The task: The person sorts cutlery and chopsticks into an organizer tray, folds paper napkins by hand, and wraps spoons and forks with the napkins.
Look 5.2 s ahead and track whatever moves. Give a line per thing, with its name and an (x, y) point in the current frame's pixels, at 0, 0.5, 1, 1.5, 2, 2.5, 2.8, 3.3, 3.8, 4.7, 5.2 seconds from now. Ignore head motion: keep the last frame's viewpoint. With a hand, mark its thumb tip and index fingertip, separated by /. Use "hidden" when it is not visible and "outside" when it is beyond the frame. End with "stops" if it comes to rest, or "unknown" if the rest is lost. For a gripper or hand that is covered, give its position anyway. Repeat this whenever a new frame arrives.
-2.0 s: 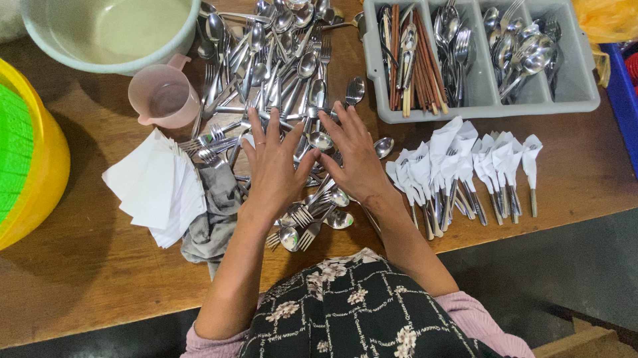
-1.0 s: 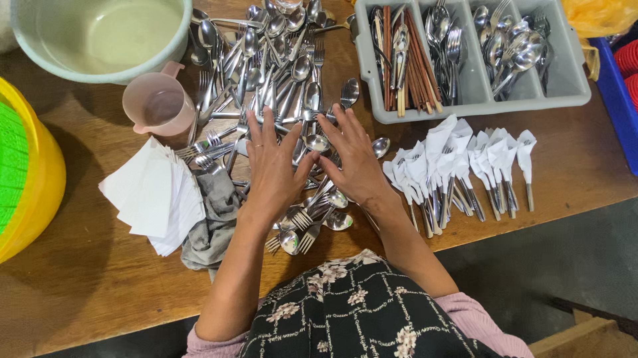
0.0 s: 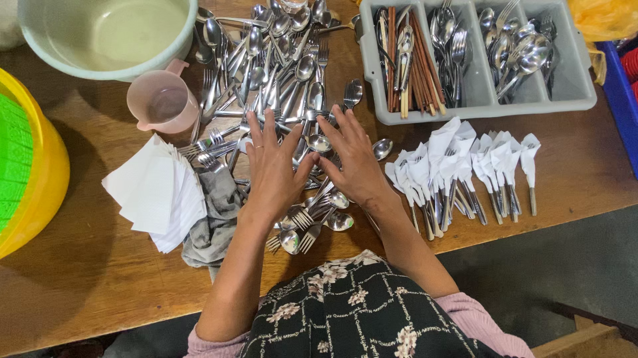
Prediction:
metal crab cracker: (405, 54) (405, 54) (405, 54) (415, 53) (384, 52) (372, 54) (372, 52) (392, 44) (389, 63) (351, 60) (383, 49)
bunch of wooden chopsticks: (422, 68) (422, 68) (422, 68) (422, 68) (433, 38) (434, 23) outside outside stops
left hand: (315, 156)/(301, 129) (316, 154)/(302, 129) (343, 135)/(334, 110) (390, 82)/(389, 77) (385, 61)/(388, 63) (374, 68)/(377, 64) (376, 72)/(377, 65) (386, 65)/(391, 59) (384, 74)/(388, 74) (363, 62)/(357, 58) (389, 59)/(391, 48)
right hand: (319, 160)/(319, 117) (346, 121)/(357, 84) (392, 85)/(406, 64) (424, 80)/(413, 74) (410, 79)/(442, 57) (406, 89)/(434, 60) (392, 67)/(406, 44) (396, 69)/(404, 44) (406, 81)/(406, 63) (416, 64)/(415, 52) (398, 55)/(398, 56)

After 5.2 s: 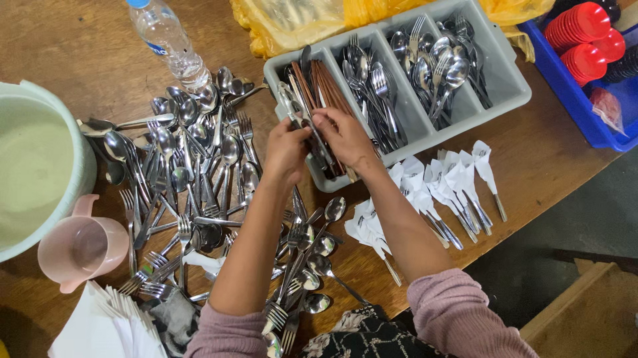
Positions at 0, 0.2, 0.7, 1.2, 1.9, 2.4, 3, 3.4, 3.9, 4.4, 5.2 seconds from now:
metal crab cracker: (299, 117) (311, 105) (307, 105) (301, 102) (293, 99) (293, 99) (293, 99) (293, 99) (293, 99) hidden hidden
bunch of wooden chopsticks: (329, 99) (329, 99) (329, 99) (320, 135) (315, 134) (331, 142) stops
napkin-wrapped cutlery set: (209, 265) (209, 265) (209, 265) (209, 265) (209, 265) (209, 265) (209, 265) (209, 265) (225, 245) (238, 228) (371, 211)
white paper napkin: hidden hidden hidden hidden hidden hidden hidden outside (126, 319) (175, 291) (227, 276)
white paper napkin: hidden hidden hidden hidden hidden hidden hidden hidden (152, 325) (199, 305) hidden
left hand: (308, 125)/(308, 111) (316, 123)/(325, 110) (300, 147)/(299, 130) (308, 150)/(297, 124) (299, 160)/(289, 133) (146, 298)/(134, 287) outside outside (126, 332)/(130, 324) (173, 304)/(173, 290) (216, 282)/(225, 278)
right hand: (316, 121)/(317, 116) (315, 122)/(318, 103) (314, 125)/(317, 93) (289, 90)/(279, 69) (299, 98)/(311, 70) (217, 272)/(206, 265) (143, 350)/(130, 345) outside/(114, 348) (165, 302)/(171, 282) (255, 232)/(256, 227) (364, 214)/(375, 204)

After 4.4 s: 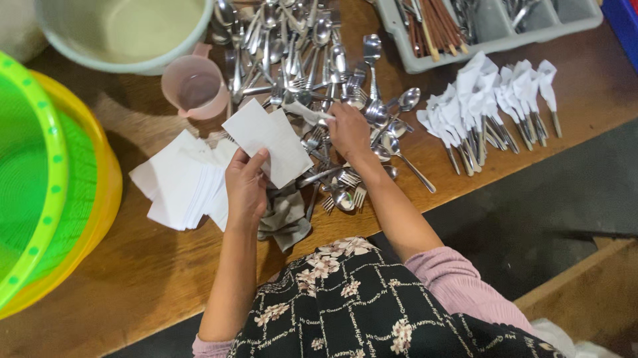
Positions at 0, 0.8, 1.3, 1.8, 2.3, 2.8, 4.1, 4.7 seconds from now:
napkin-wrapped cutlery set: (313, 116) (448, 114) hidden hidden hidden hidden hidden hidden
white paper napkin: (265, 141) (312, 138) (300, 152) (309, 126) (307, 126) (306, 161) (302, 174) (309, 134)
white paper napkin: (291, 149) hidden hidden (285, 130) stops
left hand: (263, 151)/(262, 143) (303, 140)/(309, 141) (292, 144)/(287, 146) (285, 157)/(276, 163) (311, 155)/(291, 163) (291, 145)/(290, 141) (259, 162)/(279, 150) (285, 140)/(294, 149)
right hand: (328, 123)/(330, 117) (439, 119)/(454, 107) (313, 146)/(316, 125) (374, 90)/(351, 87) (308, 129)/(309, 117) (312, 141)/(314, 127) (326, 130)/(317, 127) (309, 170)/(306, 163)

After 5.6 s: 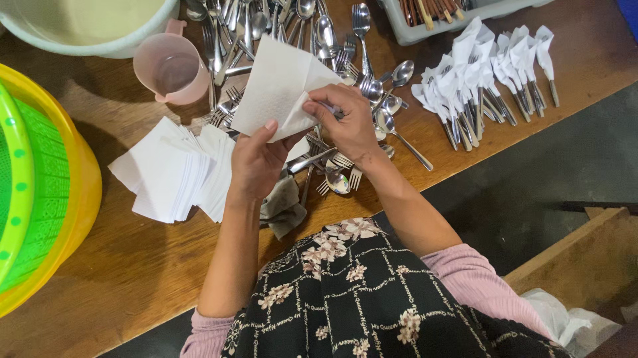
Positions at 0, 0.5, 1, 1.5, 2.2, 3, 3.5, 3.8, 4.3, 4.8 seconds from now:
white paper napkin: (282, 92) (271, 94) (225, 97) (232, 86) (270, 138) (256, 109) (273, 102) (286, 112) (284, 122) (275, 112)
white paper napkin: (297, 149) (297, 149) (280, 133) (259, 160) (209, 165) stops
steel spoon: hidden hidden hidden hidden (323, 41) (308, 15) (292, 89) (288, 118) (289, 120) (272, 121)
left hand: (272, 131)/(284, 114) (268, 123)/(261, 101) (223, 125)/(205, 100) (222, 124)/(206, 96) (237, 141)/(254, 130) (263, 121)/(257, 116) (278, 113)/(271, 102) (288, 125)/(284, 114) (235, 124)/(268, 127) (275, 137)/(267, 113)
right hand: (305, 108)/(307, 104) (334, 98)/(315, 90) (288, 138)/(293, 119) (258, 138)/(263, 116) (287, 131)/(287, 120) (304, 42)/(315, 44) (321, 119)/(314, 109) (320, 141)/(317, 103) (315, 143)/(313, 132) (300, 147)/(298, 137)

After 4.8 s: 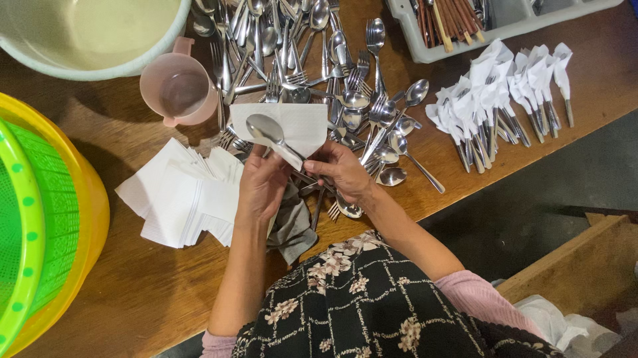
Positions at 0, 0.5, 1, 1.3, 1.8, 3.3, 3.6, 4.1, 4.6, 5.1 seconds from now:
white paper napkin: (282, 129) (278, 122) (278, 125) (258, 120) (264, 125) (257, 113) (271, 105) (274, 105) (280, 99) (258, 115)
steel spoon: (281, 143) (278, 141) (278, 145) (266, 147) (274, 152) (269, 139) (277, 135) (279, 133) (286, 132) (288, 142)
steel fork: hidden hidden hidden hidden hidden (339, 97) (284, 130) (277, 128) (283, 125) (286, 136)
left hand: (282, 156)/(275, 131) (279, 153)/(271, 130) (276, 130)/(279, 129) (245, 124)/(256, 124) (246, 130)/(262, 126) (240, 120)/(253, 111) (248, 113)/(266, 101) (268, 118)/(277, 115) (272, 124)/(271, 101) (276, 113)/(283, 99)
right hand: (307, 165)/(305, 154) (306, 168)/(306, 159) (301, 164)/(300, 156) (331, 117)/(339, 121) (344, 113)/(351, 116) (342, 100)/(339, 93) (308, 147)/(301, 133) (308, 153)/(296, 135) (317, 151)/(310, 138) (313, 159)/(308, 137)

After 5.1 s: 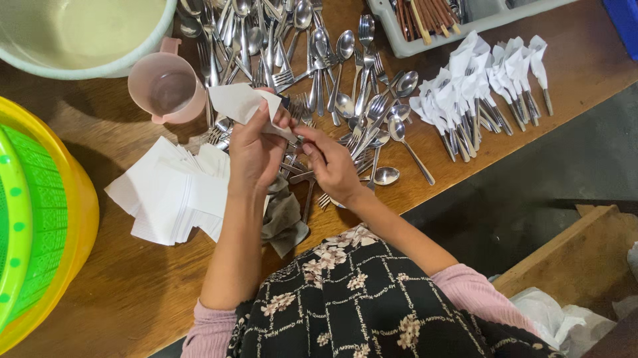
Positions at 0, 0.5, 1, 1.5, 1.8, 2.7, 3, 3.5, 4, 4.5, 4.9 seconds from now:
white paper napkin: (249, 106) (267, 99) (266, 87) (265, 81) (260, 82) (226, 68) (261, 68) (279, 85) (292, 87) (310, 91) (383, 70)
steel spoon: (279, 129) (291, 127) (289, 116) (287, 109) (285, 121) (257, 104) (284, 103) (300, 117) (311, 123) (326, 128) (389, 105)
steel fork: (278, 127) (290, 125) (288, 114) (286, 107) (284, 119) (256, 102) (283, 101) (299, 115) (310, 121) (325, 126) (388, 103)
left hand: (266, 103)/(274, 90) (210, 103)/(225, 87) (289, 117)/(296, 116) (291, 113)/(296, 107) (290, 132)/(299, 132) (262, 112)/(274, 116) (284, 103)/(288, 118) (303, 112)/(311, 117) (317, 123)/(326, 131) (331, 130)/(340, 133) (345, 130)/(345, 114)
right hand: (305, 150)/(300, 128) (306, 152)/(300, 132) (310, 139)/(302, 127) (309, 138)/(297, 136) (310, 147)/(299, 166) (291, 132)/(278, 156) (303, 136)/(294, 143) (320, 142)/(311, 151) (335, 145)/(323, 161) (340, 147)/(331, 159) (388, 122)/(385, 126)

